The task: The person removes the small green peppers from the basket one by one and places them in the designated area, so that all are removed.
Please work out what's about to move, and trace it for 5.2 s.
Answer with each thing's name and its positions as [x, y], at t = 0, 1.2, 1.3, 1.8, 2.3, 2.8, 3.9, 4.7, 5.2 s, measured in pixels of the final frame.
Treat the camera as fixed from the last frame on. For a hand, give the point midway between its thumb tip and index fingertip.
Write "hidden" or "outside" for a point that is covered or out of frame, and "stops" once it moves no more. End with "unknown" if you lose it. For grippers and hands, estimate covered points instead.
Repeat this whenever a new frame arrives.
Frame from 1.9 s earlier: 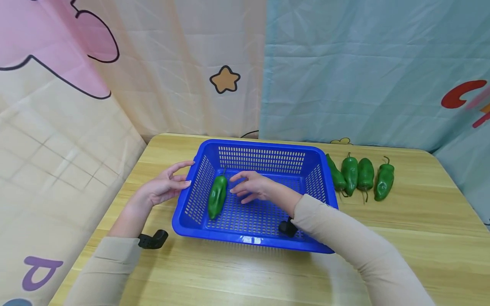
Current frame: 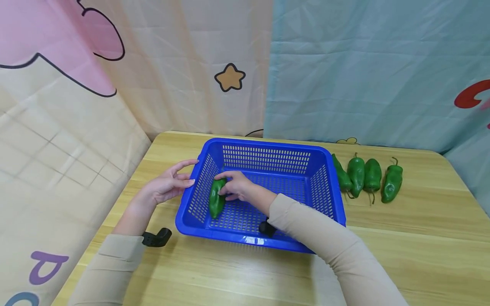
long green pepper: [217, 198] [217, 198] [217, 197] [218, 196] [222, 192] [228, 190] [243, 181] [263, 177] [276, 176]
right hand: [214, 188] [208, 190] [208, 190] [210, 188] [213, 183] [220, 180] [238, 171] [258, 167] [271, 165]

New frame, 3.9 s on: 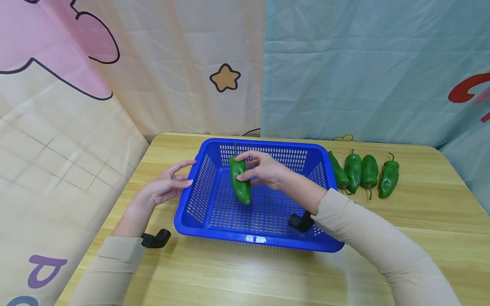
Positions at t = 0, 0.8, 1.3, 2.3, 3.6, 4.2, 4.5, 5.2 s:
long green pepper: [240, 180] [260, 176] [273, 175] [303, 167] [348, 169] [367, 167] [374, 167] [395, 165]
right hand: [235, 171] [255, 167] [268, 164] [299, 154] [350, 158] [371, 155] [379, 155] [397, 153]

